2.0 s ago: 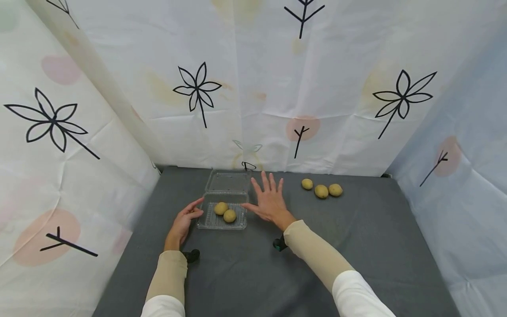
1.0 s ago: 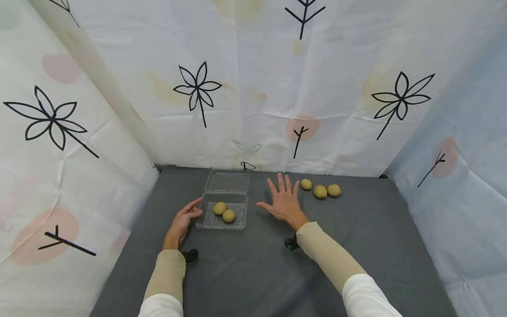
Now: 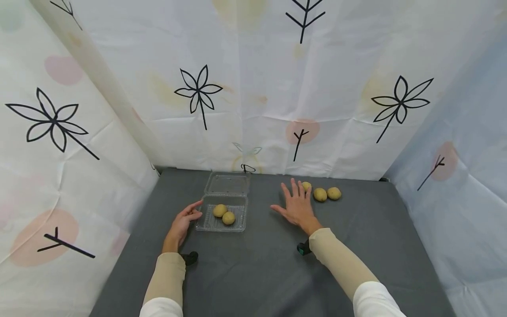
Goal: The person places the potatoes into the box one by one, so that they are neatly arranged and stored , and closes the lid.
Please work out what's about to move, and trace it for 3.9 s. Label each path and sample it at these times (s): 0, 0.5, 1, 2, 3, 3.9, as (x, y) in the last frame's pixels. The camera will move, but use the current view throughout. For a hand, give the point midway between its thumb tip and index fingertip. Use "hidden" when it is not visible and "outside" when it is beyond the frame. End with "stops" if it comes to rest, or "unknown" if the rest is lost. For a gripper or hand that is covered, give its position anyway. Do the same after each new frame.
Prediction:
right hand: (277, 195) (284, 192) (291, 188) (303, 186) stops

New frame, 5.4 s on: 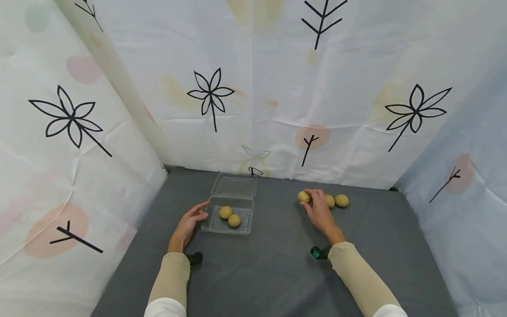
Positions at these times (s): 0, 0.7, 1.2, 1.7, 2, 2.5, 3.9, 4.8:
small yellow potato: (303, 196) (298, 200) (290, 202) (284, 204) (280, 205) (268, 207) (254, 213) (247, 211)
right hand: (302, 198) (296, 200) (289, 202) (284, 204) (279, 205) (267, 209) (251, 215) (244, 212)

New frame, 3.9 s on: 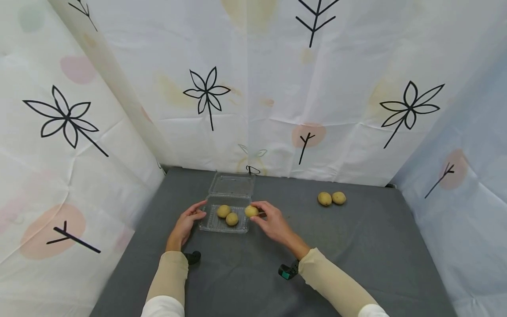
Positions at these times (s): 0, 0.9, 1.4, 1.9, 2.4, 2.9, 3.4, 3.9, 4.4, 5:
small yellow potato: (251, 211) (244, 209) (239, 208) stops
right hand: (249, 213) (241, 210) (236, 208) (233, 207) (234, 205) (234, 206) (234, 207) (233, 207) (230, 205) (234, 200)

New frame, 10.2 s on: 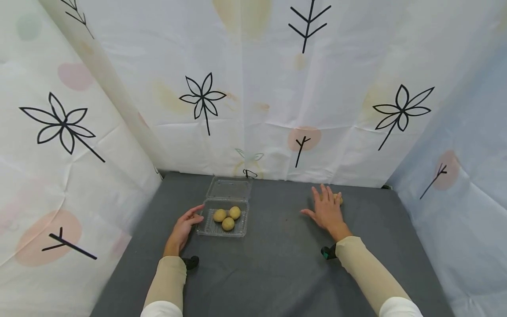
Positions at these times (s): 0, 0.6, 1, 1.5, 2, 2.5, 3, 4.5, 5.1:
yellow potato: (321, 201) (321, 201) (319, 200) (318, 200) (318, 200) (315, 198) (312, 197) (292, 197) (282, 202)
right hand: (308, 200) (315, 201) (318, 201) (318, 201) (316, 201) (313, 199) (309, 198) (287, 197) (277, 203)

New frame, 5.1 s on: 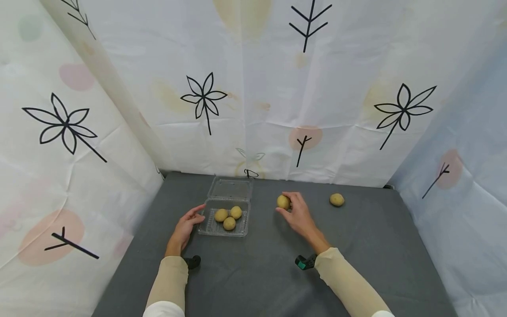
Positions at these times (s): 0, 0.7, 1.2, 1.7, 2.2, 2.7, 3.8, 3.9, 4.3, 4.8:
yellow potato: (283, 202) (267, 205) (257, 208) (247, 211) (243, 213) (238, 214) (240, 218) (240, 218) (238, 223) (238, 224)
right hand: (278, 202) (262, 207) (252, 209) (241, 213) (236, 214) stops

